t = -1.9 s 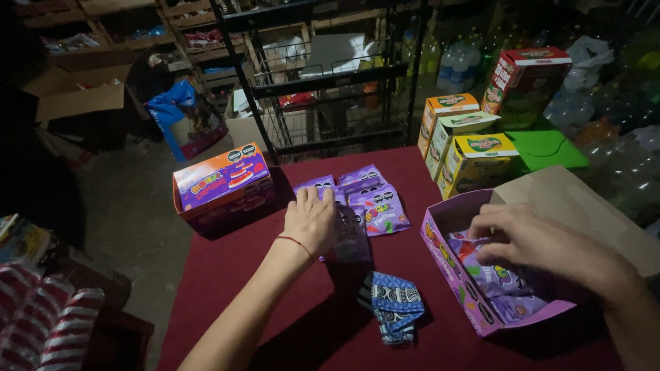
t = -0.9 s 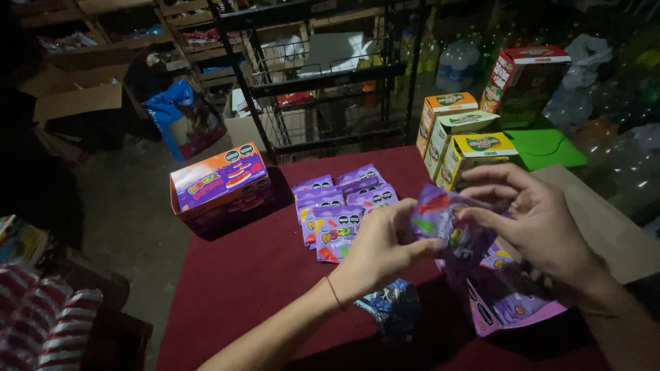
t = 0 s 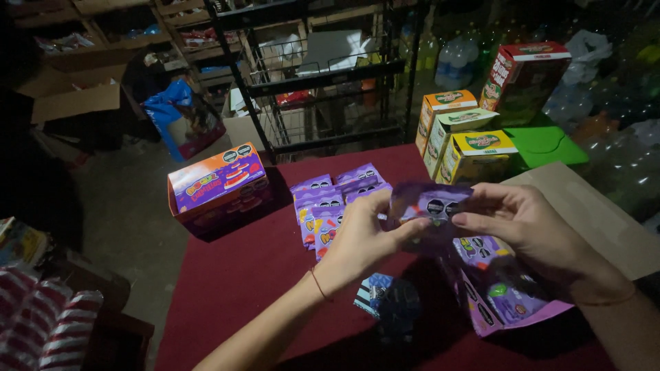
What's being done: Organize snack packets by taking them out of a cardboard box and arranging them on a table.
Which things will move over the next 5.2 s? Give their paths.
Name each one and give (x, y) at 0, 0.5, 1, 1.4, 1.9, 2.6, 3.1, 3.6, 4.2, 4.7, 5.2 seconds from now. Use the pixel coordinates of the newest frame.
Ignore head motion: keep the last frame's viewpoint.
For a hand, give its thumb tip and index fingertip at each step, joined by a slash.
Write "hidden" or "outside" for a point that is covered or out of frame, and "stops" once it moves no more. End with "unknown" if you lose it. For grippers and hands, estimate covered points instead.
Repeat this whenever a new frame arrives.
purple snack packet: (431, 212) (363, 191) (387, 236) (388, 231) (391, 231) (393, 242) stops
purple snack packet: (510, 294) (510, 294) (510, 294) (510, 294) (507, 284) (466, 249) (460, 220) (440, 232) (371, 194) (358, 218) (359, 220)
left hand: (427, 221)/(409, 226) (365, 196)/(353, 186) (388, 234)/(381, 216) (375, 221)/(368, 209) (379, 224)/(376, 192) (455, 252)/(451, 233) (438, 231)/(427, 226) (438, 230)/(427, 213) (348, 207)/(370, 167) (346, 213)/(337, 200) (350, 217)/(336, 207)
right hand: (453, 223)/(448, 214) (466, 236)/(467, 233) (487, 294)/(466, 247) (490, 293)/(483, 264) (476, 280)/(484, 269) (454, 224)/(454, 214) (455, 233)/(452, 201) (445, 239)/(439, 209) (455, 238)/(457, 217) (471, 271)/(446, 227) (457, 258)/(457, 257)

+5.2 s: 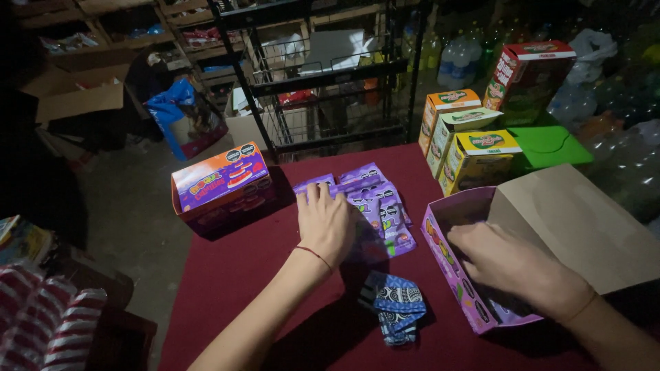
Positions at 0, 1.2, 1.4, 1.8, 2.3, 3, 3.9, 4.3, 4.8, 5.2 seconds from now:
blue patterned cloth: (395, 305) (395, 305) (395, 305) (395, 305) (395, 305) (395, 305) (395, 305) (395, 305) (370, 283) (366, 277)
purple snack packet: (361, 218) (347, 202) stops
purple snack packet: (485, 278) (446, 192) (435, 197) (414, 202) (365, 233) (360, 239) (360, 233) (360, 233) (360, 233) hidden
purple snack packet: hidden (507, 292) (507, 292) (507, 292) (507, 292) (447, 269) (342, 236) (321, 221) (337, 213) (389, 229)
left hand: (353, 215)/(338, 206) (401, 175)/(426, 209) (410, 193)/(399, 206) (395, 192)/(383, 184) (357, 224)/(339, 209) (352, 235)/(350, 204) (356, 211)/(412, 242) (342, 197)/(357, 198) (319, 210)/(329, 207) (325, 229)/(343, 232)
right hand: (459, 257)/(459, 255) (454, 232)/(450, 216) (450, 243)/(436, 228) (449, 231)/(447, 203) (460, 277)/(456, 247) (480, 295)/(443, 238) (468, 210)/(445, 206) (376, 277)/(366, 259) (372, 303)/(366, 299) (375, 311)/(363, 299)

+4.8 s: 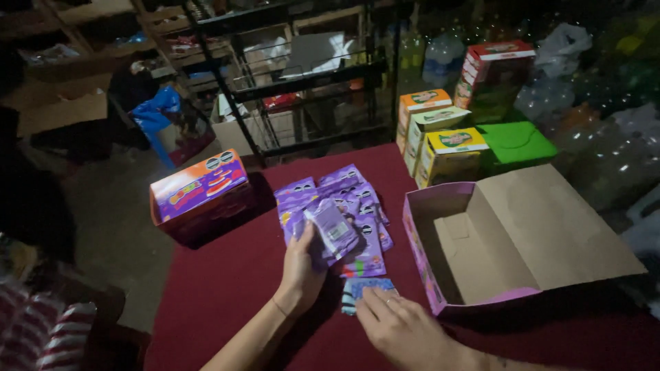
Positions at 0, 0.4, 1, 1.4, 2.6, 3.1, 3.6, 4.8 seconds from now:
open purple cardboard box: (490, 239) (490, 239) (490, 239) (490, 239) hidden (550, 248) (519, 238) (519, 238)
blue patterned cloth: (366, 293) (359, 291) (364, 275) (362, 271) (372, 284) (380, 271) (379, 260) (361, 272)
purple snack packet: (330, 230) (382, 244) (425, 241) (422, 245) (357, 260) (355, 248) (358, 253) (366, 238)
left hand: (313, 220)/(323, 216) (320, 240)/(338, 241) (327, 243)/(372, 246) (365, 268)/(374, 265) (359, 248)/(361, 235) (353, 239)/(358, 241) (343, 237)/(353, 230) (328, 219)/(356, 209)
right hand: (369, 313)/(362, 308) (371, 325)/(359, 313) (340, 350)/(340, 278) (355, 362)/(366, 290) unknown

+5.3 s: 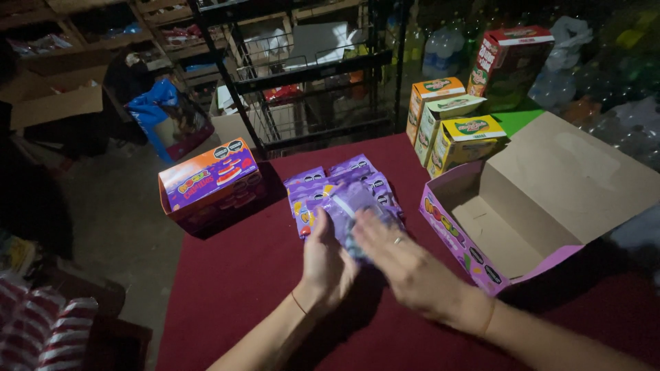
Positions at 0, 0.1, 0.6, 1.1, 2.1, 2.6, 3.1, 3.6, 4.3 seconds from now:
blue patterned cloth: (358, 243) (356, 252) (368, 223) (359, 259) (367, 229) (403, 225) (345, 264) (358, 233) (350, 234)
purple snack packet: (357, 209) (369, 218) (375, 252) (392, 237) (357, 215) (349, 217) (356, 212) (345, 213) (367, 201)
left hand: (323, 205)/(359, 198) (329, 208)/(375, 216) (349, 224)/(378, 211) (331, 219)/(395, 229) (330, 212)/(361, 200) (355, 216)/(372, 203) (321, 204)/(342, 219) (307, 198)/(353, 182) (327, 204)/(371, 200)
right hand: (397, 258)/(353, 231) (375, 276)/(342, 248) (384, 241)/(371, 204) (366, 260)/(348, 253) (389, 248)/(372, 216) (388, 230)/(389, 221) (376, 272)/(337, 245) (385, 243)/(355, 211) (381, 247)/(350, 216)

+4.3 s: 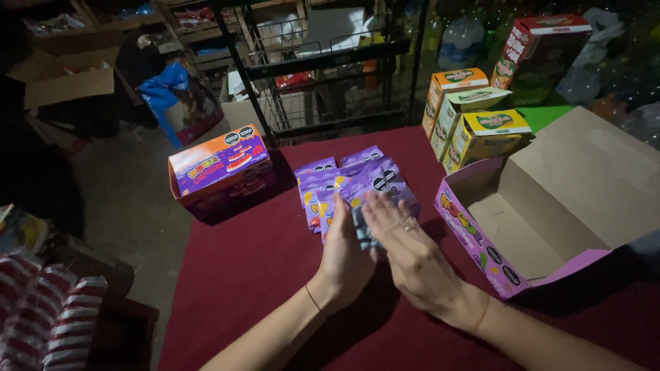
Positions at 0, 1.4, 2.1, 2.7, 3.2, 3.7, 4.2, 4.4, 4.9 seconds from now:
blue patterned cloth: (364, 227) (414, 184) (471, 217) (514, 241) (513, 180) (439, 199) (416, 224) (388, 236) (378, 244)
purple snack packet: hidden hidden (391, 239) (391, 239) (391, 232) (377, 219) (373, 210) (398, 210) (381, 207)
purple snack packet: (382, 194) (396, 226) (474, 197) (481, 200) (492, 211) stops
left hand: (341, 195)/(386, 193) (361, 195)/(378, 194) (346, 187)/(392, 191) (346, 191)/(381, 191) (416, 258)/(392, 215) (393, 248)/(387, 241) (344, 193)/(343, 204) (355, 209)/(361, 215) (366, 202)/(394, 205)
right hand: (395, 241)/(365, 208) (440, 207)/(410, 172) (527, 204)/(487, 184) (494, 205)/(495, 201) (488, 178)/(494, 134) (447, 204)/(434, 198) (445, 227)/(437, 241) (427, 244)/(395, 237) (412, 245)/(376, 228)

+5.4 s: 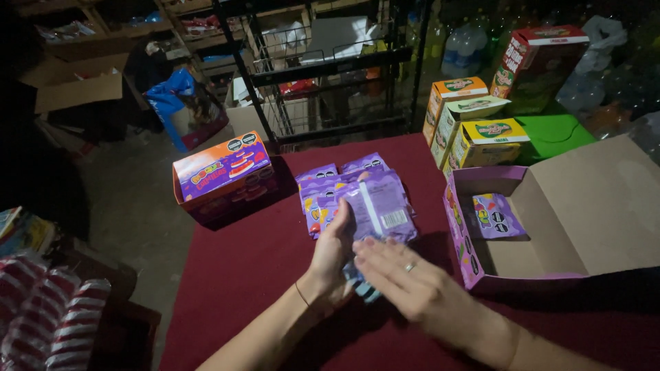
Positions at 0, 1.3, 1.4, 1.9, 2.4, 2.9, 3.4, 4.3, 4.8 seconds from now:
blue patterned cloth: (362, 281) (362, 277) (365, 262) (365, 260) (394, 216) (377, 240) (424, 236) (364, 250) (381, 233)
purple snack packet: (377, 210) (387, 221) (386, 218) (395, 228) (386, 244) (370, 217) (377, 226) (370, 206) (365, 211)
left hand: (343, 197)/(375, 183) (340, 214)/(395, 240) (337, 214)/(398, 226) (341, 214)/(403, 223) (342, 214)/(397, 200) (333, 214)/(386, 195) (389, 232)/(384, 200) (348, 204)/(380, 211) (347, 203)/(381, 195)
right hand: (388, 281)/(358, 262) (399, 275)/(358, 252) (404, 266)/(363, 238) (398, 266)/(363, 237) (412, 247)/(394, 203) (377, 277)/(382, 223) (409, 245)/(403, 238) (411, 265)/(367, 236) (419, 248)/(377, 218)

